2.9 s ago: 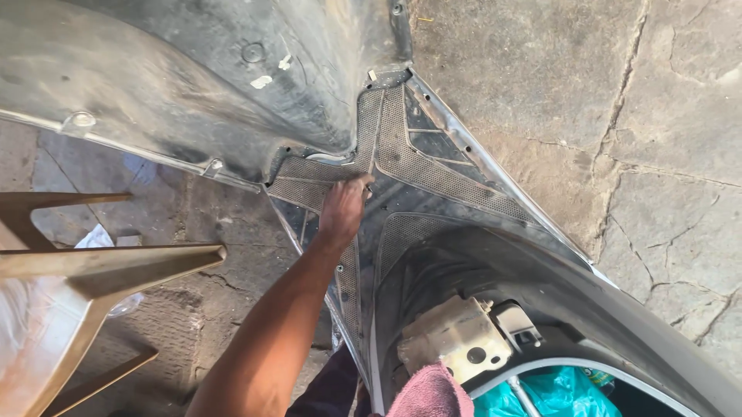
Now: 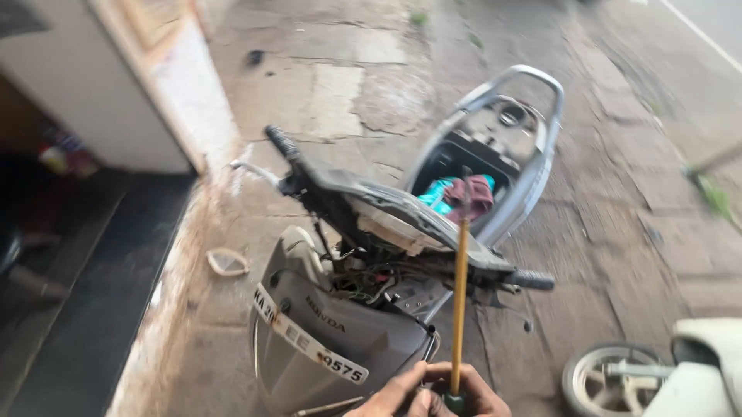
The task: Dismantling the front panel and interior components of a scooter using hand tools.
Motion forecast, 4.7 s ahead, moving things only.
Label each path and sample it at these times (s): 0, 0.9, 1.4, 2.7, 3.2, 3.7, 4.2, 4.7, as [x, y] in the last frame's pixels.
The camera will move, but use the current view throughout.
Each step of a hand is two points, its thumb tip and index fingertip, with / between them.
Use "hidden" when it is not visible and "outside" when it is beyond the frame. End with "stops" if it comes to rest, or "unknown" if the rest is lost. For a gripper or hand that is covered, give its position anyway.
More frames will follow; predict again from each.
yellow screwdriver with green handle: [459, 319] outside [492, 397] [472, 354] [478, 347] [498, 283] [526, 216] [567, 313]
scooter handlebar with grey cover: [388, 222] [350, 203] [399, 230] [392, 216] [382, 213] [385, 217] [384, 217] [378, 207]
left hand: [420, 395]/[420, 367] [417, 286]/[437, 273] [457, 238]/[457, 236] [416, 230]/[406, 216] [343, 123]/[353, 135] [297, 165]/[312, 154] [300, 163]/[319, 152] [295, 149]/[314, 146]
right hand: [428, 399]/[432, 380] outside [421, 388]/[433, 391] [428, 346]/[429, 345] [423, 344]/[428, 345] [432, 298]/[444, 299] [453, 239]/[465, 243] [515, 317]/[523, 317]

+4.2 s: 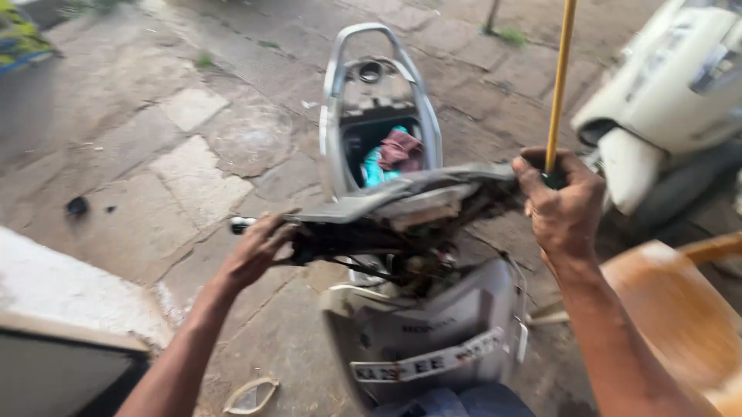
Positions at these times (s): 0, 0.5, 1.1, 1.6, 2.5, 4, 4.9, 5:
yellow screwdriver with green handle: [558, 98] [597, 151] [597, 285] [610, 293] [551, 84] [523, 185] [504, 167] [505, 164]
scooter handlebar with grey cover: [406, 208] [378, 210] [380, 201] [398, 203] [422, 196] [417, 208] [406, 226] [401, 226]
left hand: [289, 233]/[293, 210] [270, 227]/[280, 211] [502, 158]/[464, 177] [503, 176]/[485, 191] [474, 168]/[474, 178] [512, 165]/[501, 161] [485, 177]/[496, 161] [478, 177]/[493, 175]
right hand: [513, 164]/[520, 160] [569, 186]/[570, 182] [574, 312]/[564, 317] [590, 329]/[584, 332] [551, 125]/[555, 133] [493, 206]/[487, 198] [483, 205]/[482, 204] [482, 210]/[475, 205]

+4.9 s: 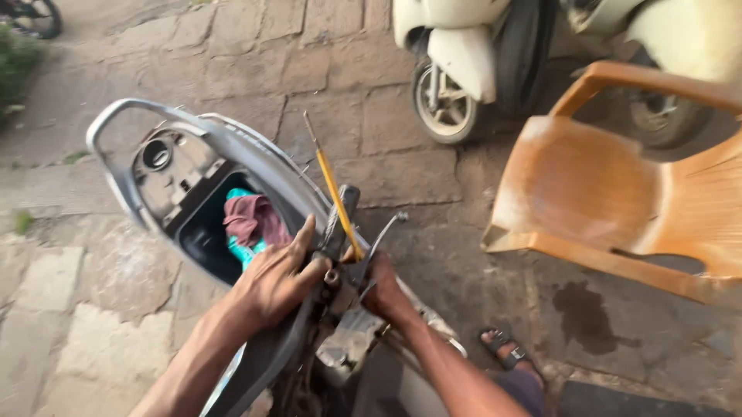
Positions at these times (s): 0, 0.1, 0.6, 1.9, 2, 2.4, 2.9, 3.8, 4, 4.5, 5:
yellow screwdriver with green handle: [337, 204] [338, 195] [369, 218] [314, 207] [295, 204] [292, 191] [307, 209] [365, 205] [372, 194] [352, 198] [361, 203]
scooter handlebar with grey cover: [278, 365] [277, 364] [276, 334] [295, 306] [287, 304] [256, 301] [255, 270] [305, 288] [289, 314] [251, 347] [246, 347]
left hand: [311, 263]/[313, 231] [306, 268]/[321, 247] [305, 265]/[311, 236] [357, 241]/[328, 238] [352, 244]/[324, 236] [284, 262]/[265, 260] [274, 260]/[262, 243] [301, 230]/[296, 230] [299, 228]/[296, 229] [300, 224]/[306, 224] [303, 236]/[302, 217]
right hand: [345, 264]/[345, 261] [351, 262]/[341, 262] [345, 269]/[333, 267] [349, 274]/[341, 266] [341, 275]/[334, 270] [333, 262]/[322, 258] [327, 248]/[316, 248] [332, 272]/[319, 262] [337, 278]/[329, 265] [343, 271]/[339, 260] [350, 270]/[346, 268]

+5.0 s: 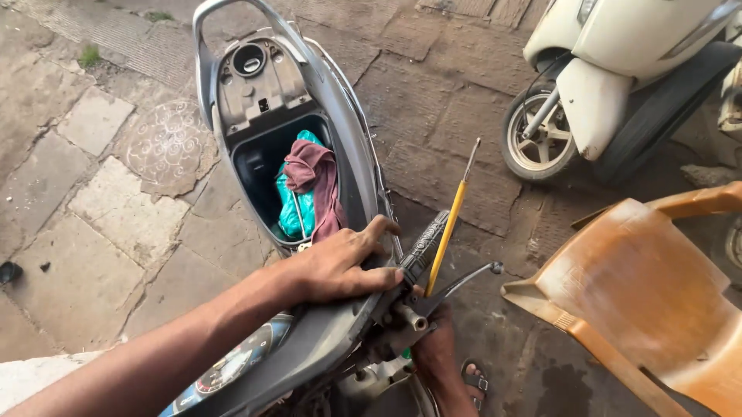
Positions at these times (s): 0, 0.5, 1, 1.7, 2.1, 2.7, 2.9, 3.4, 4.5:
yellow screwdriver with green handle: [444, 243] [468, 270] [456, 257] [476, 260] [610, 354] [482, 377] outside outside outside
scooter handlebar with grey cover: [284, 353] [294, 382] [296, 368] [282, 370] [246, 358] [232, 397] stops
left hand: [397, 280]/[392, 244] [398, 311]/[394, 272] [396, 304]/[400, 290] [328, 338]/[331, 297] [333, 299]/[329, 310] outside outside [343, 386]/[369, 366] [361, 379]/[383, 374]
right hand: [402, 305]/[398, 301] [416, 308]/[403, 312] [414, 309]/[400, 304] [427, 313]/[417, 305] [533, 365]/[541, 364] outside outside outside outside

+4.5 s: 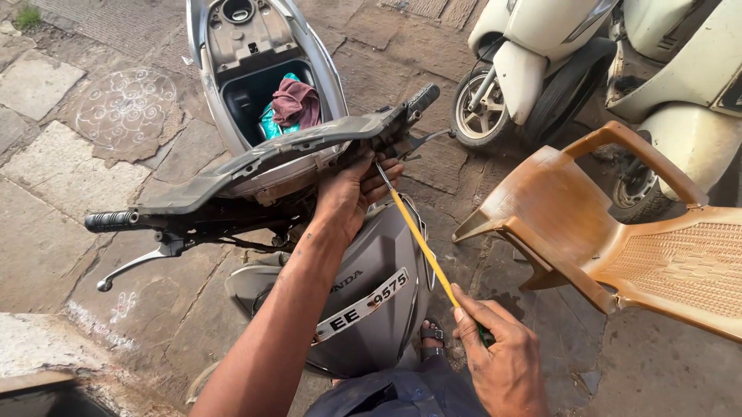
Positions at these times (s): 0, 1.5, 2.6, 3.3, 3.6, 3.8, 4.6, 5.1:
yellow screwdriver with green handle: [431, 257] [413, 232] [424, 251] [429, 253] [427, 244] [421, 244] stops
left hand: [367, 150]/[380, 156] [367, 149]/[380, 150] [415, 213]/[412, 216] [401, 184]/[394, 185] [372, 66]/[370, 68] [376, 130]/[373, 134] [382, 114]/[362, 124] [383, 113]/[364, 121]
right hand: [456, 308]/[456, 281] [426, 277]/[429, 244] [439, 318]/[453, 290] [459, 289]/[452, 313] [446, 291]/[463, 299] [444, 289]/[440, 302] [432, 288]/[459, 283] [442, 284]/[461, 287]

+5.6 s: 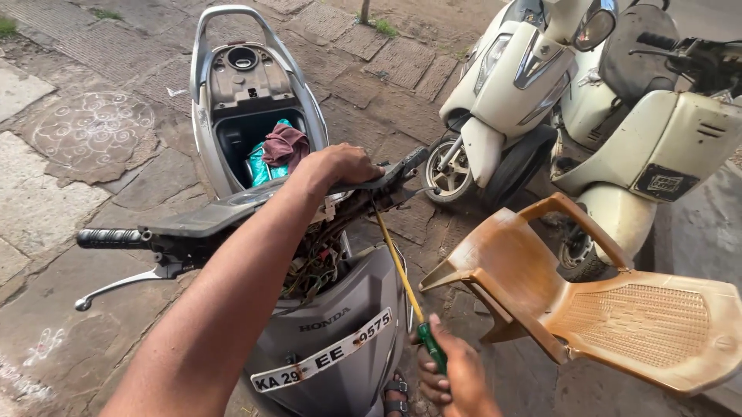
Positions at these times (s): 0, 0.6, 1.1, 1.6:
yellow screwdriver with green handle: [408, 290] [428, 283] hidden hidden
right hand: [440, 319]/[418, 339] [446, 322]/[458, 322] unknown

